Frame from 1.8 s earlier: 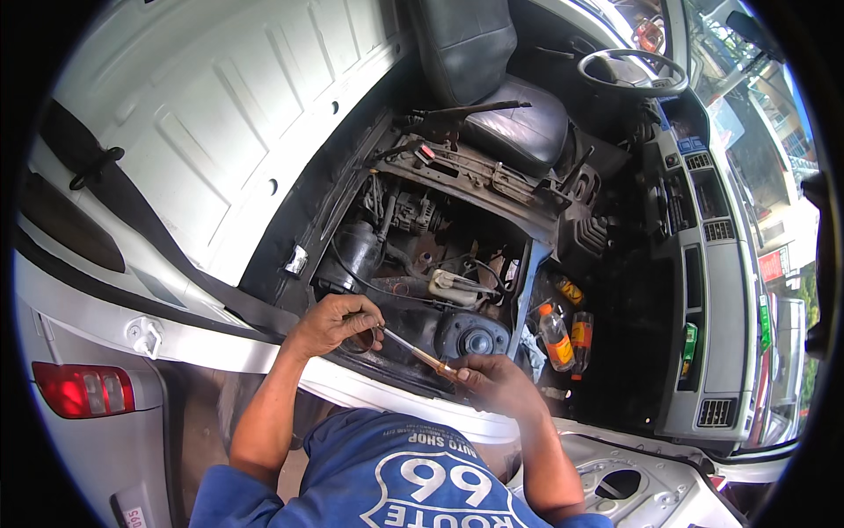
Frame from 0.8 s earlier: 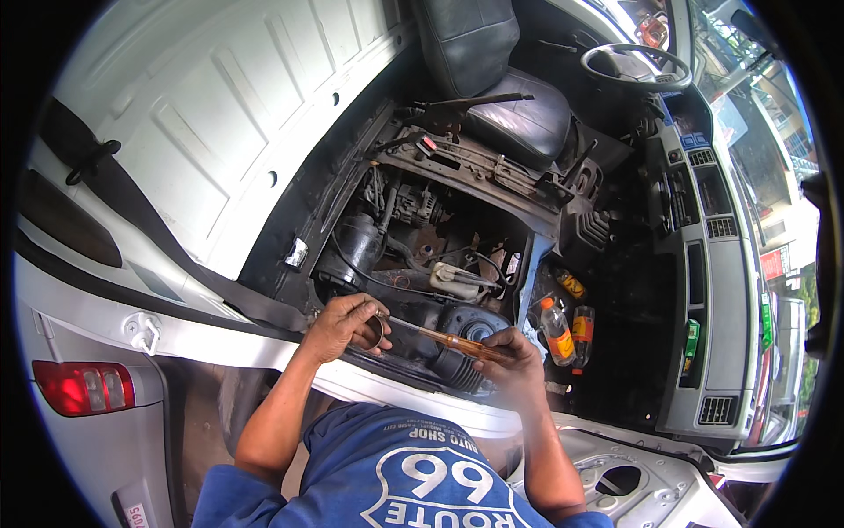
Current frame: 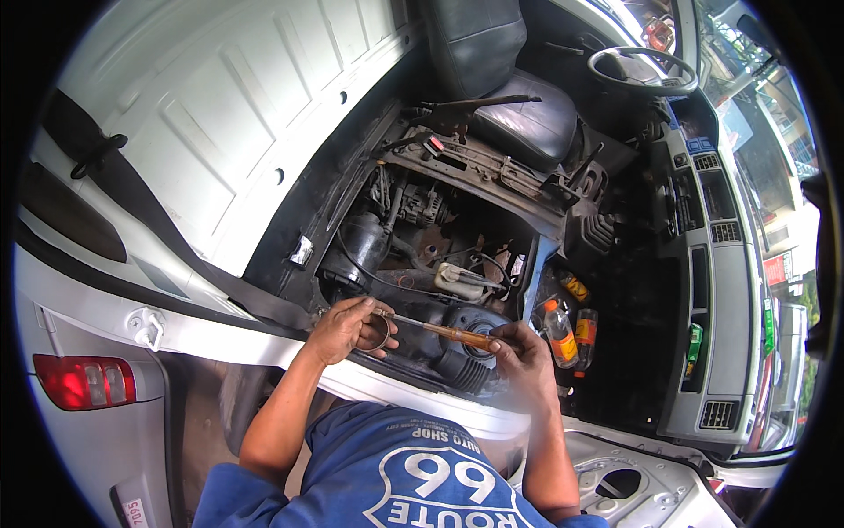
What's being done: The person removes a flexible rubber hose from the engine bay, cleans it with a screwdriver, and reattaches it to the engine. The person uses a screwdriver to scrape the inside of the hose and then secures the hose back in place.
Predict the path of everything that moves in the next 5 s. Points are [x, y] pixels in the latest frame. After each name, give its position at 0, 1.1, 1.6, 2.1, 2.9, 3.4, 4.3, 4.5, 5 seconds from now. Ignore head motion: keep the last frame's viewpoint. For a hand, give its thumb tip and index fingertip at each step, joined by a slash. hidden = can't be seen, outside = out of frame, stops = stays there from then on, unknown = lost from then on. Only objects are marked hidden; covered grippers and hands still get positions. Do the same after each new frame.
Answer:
orange-handled screwdriver: [451, 333] [484, 326] [488, 398] [498, 408] [509, 365] [515, 335] [496, 322] [495, 322] [482, 321]
metal hose clamp: [372, 331] [396, 332] [442, 351] [446, 356] [429, 320] [388, 315] [399, 330] [399, 332] [398, 320]
left hand: [370, 296]/[389, 314] [392, 300]/[409, 312] [429, 309]/[448, 305] [439, 348]/[440, 360] [419, 322]/[439, 295] [363, 278]/[407, 298] [386, 290]/[415, 322] [388, 291]/[419, 312] [387, 284]/[416, 303]
right hand: [490, 343]/[494, 345] [535, 334]/[567, 303] [452, 347]/[463, 349] [462, 351]/[468, 352] [414, 362]/[431, 348] [598, 292]/[594, 285] [581, 296]/[577, 289] [581, 296]/[576, 290] [563, 302]/[552, 297]

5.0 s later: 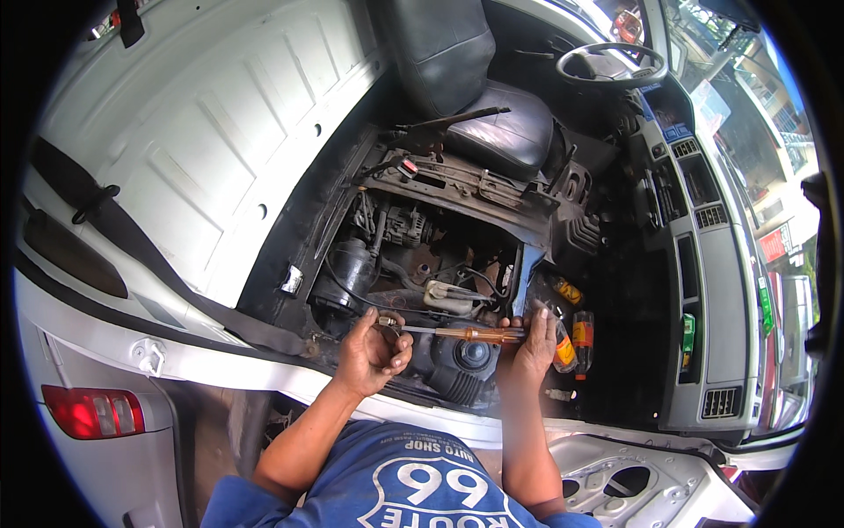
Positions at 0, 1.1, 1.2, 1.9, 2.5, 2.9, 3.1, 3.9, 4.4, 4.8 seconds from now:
orange-handled screwdriver: [467, 334] [451, 339] [451, 340] [456, 336] [455, 339] [454, 342] [458, 341] [457, 339] [505, 324] [489, 363]
metal hose clamp: [384, 339] [376, 333] [375, 334] [377, 331] [378, 331] [380, 335] [377, 335] [375, 341] [393, 347] [445, 366]
left hand: [370, 306]/[400, 322] [359, 300]/[397, 315] [358, 299]/[395, 315] [360, 299]/[400, 315] [361, 298]/[401, 314] [365, 300]/[402, 317] [362, 302]/[399, 317] [364, 306]/[399, 319] [393, 325]/[411, 326] [451, 351]/[459, 351]
right hand: [545, 308]/[535, 304] [515, 326]/[501, 339] [509, 329]/[499, 344] [500, 342]/[503, 342] [496, 350]/[496, 348] [499, 343]/[498, 349] [488, 360]/[501, 343] [493, 355]/[496, 343] [533, 347]/[532, 342] [486, 394]/[503, 377]

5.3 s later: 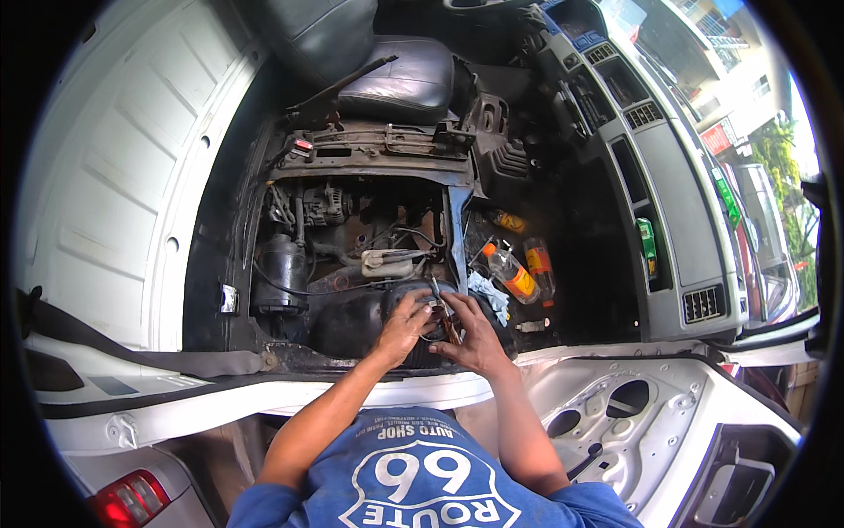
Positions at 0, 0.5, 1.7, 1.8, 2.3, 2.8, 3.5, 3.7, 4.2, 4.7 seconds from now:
metal hose clamp: [433, 321] [461, 338] [388, 327] [384, 332] [355, 331] [348, 330] [340, 339] [341, 337] [346, 338] [347, 341]
black ribbed rubber hose: [422, 354] [421, 350] [377, 334] [377, 337] [358, 335] [360, 334] [351, 344] [350, 343] [353, 343] [359, 342]
left hand: [427, 306]/[431, 294] [422, 375]/[430, 331] [378, 355]/[363, 315] [373, 358]/[362, 319] [357, 345]/[346, 317] [352, 339]/[349, 326] [346, 345]/[343, 336] [342, 345]/[342, 341] [343, 350]/[341, 331] [341, 359]/[346, 333]
right hand: [438, 343]/[447, 298] [455, 355]/[459, 319] [402, 350]/[389, 308] [396, 355]/[382, 312] [365, 358]/[362, 311] [355, 352]/[362, 317] [346, 362]/[358, 330] [345, 363]/[359, 332] [347, 358]/[361, 331] [352, 363]/[359, 327]

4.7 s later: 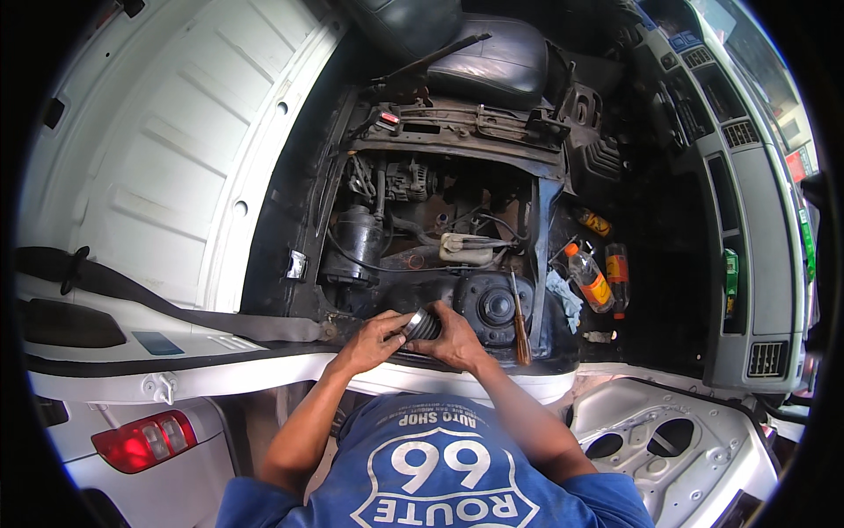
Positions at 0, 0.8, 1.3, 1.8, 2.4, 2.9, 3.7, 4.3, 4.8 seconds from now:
metal hose clamp: [413, 323] [422, 325] [422, 325] [424, 323] [401, 307] [423, 323] [423, 337] [434, 320] [424, 333]
black ribbed rubber hose: [425, 326] [432, 350] [433, 351] [438, 349] [442, 334] [456, 305] [439, 338] [443, 317] [432, 320]
left hand: [403, 341]/[413, 315] [412, 338]/[417, 328] [417, 335]/[422, 326] [416, 336]/[421, 320] [399, 326]/[402, 322] [430, 337]/[416, 298] [422, 363]/[425, 322] [436, 340]/[429, 309] [406, 317]/[430, 325]
right hand: [413, 347]/[428, 310] [422, 340]/[426, 316] [425, 336]/[429, 317] [437, 330]/[434, 313] [449, 324]/[450, 296] [476, 305]/[481, 272] [448, 366]/[448, 321] [447, 345]/[457, 295] [443, 364]/[465, 272]

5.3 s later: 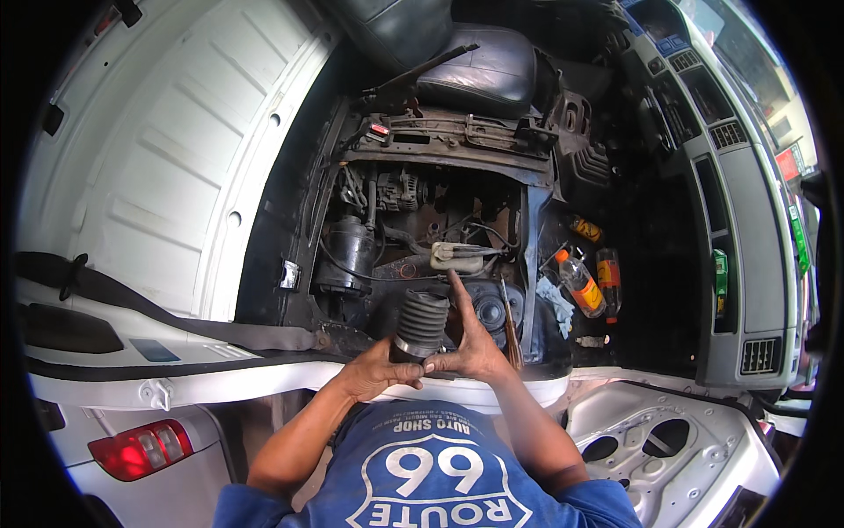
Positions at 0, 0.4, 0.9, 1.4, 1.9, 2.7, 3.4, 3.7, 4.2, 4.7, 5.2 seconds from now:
metal hose clamp: [415, 348] [413, 352] [419, 356] [426, 353] [442, 343] [441, 369] [419, 387] [410, 395] [405, 390] [404, 384] [390, 400]
black ribbed rubber hose: [421, 327] [419, 331] [426, 335] [427, 334] [445, 323] [432, 370] [397, 396] [398, 399] [410, 388] [404, 384] [391, 406]
left hand: [416, 372]/[425, 341] [407, 375]/[432, 362] [435, 373]/[421, 347] [425, 382]/[442, 361] [447, 379]/[453, 355] [430, 406]/[436, 334] [410, 441]/[403, 390] [408, 440]/[401, 396] [419, 431]/[408, 365] [389, 393]/[405, 371] [388, 366]/[405, 366]
right hand: [422, 376]/[447, 276] [418, 374]/[439, 290] [452, 312]/[445, 286] [435, 378]/[415, 331] [429, 354]/[435, 314] [447, 393]/[448, 331] [395, 424]/[405, 423] [398, 415]/[420, 418] [416, 376]/[449, 393] [409, 409]/[417, 371] [397, 431]/[398, 389]

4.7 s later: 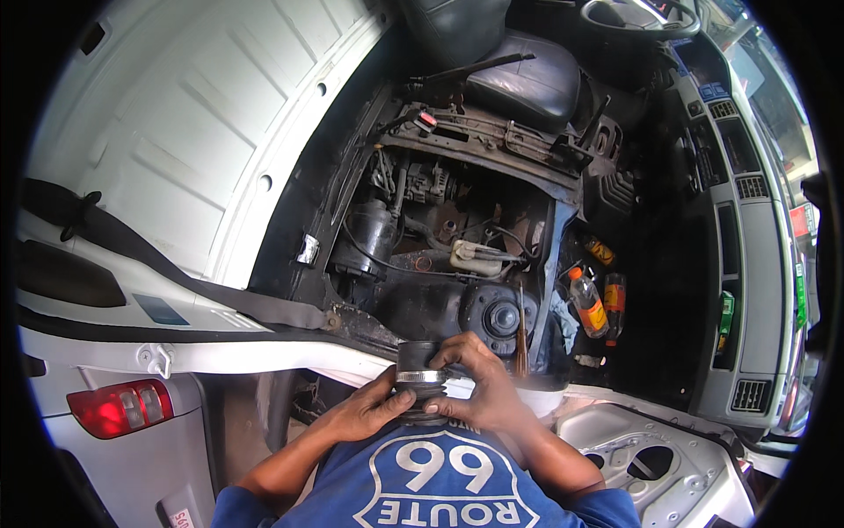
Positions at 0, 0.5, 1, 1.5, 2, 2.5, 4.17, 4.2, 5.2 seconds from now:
metal hose clamp: [421, 378] [406, 392] [408, 398] [409, 381] [413, 382] [418, 372] [396, 348] [396, 350] [433, 362]
black ribbed rubber hose: [421, 378] [406, 398] [407, 396] [409, 380] [413, 382] [420, 370] [398, 347] [400, 349] [444, 353]
left hand: [406, 385]/[419, 364] [408, 357]/[423, 359] [411, 355]/[417, 354] [386, 379]/[374, 351] [399, 400]/[393, 385] [409, 411]/[397, 363] [383, 354]/[394, 341] [383, 352]/[398, 340] [443, 387]/[439, 327]
right hand: [425, 403]/[438, 365] [409, 424]/[417, 381] [416, 428]/[423, 390] [425, 421]/[429, 375] [425, 417]/[435, 377] [432, 408]/[440, 372] [421, 388]/[432, 328] [422, 384]/[434, 318] [440, 363]/[455, 332]

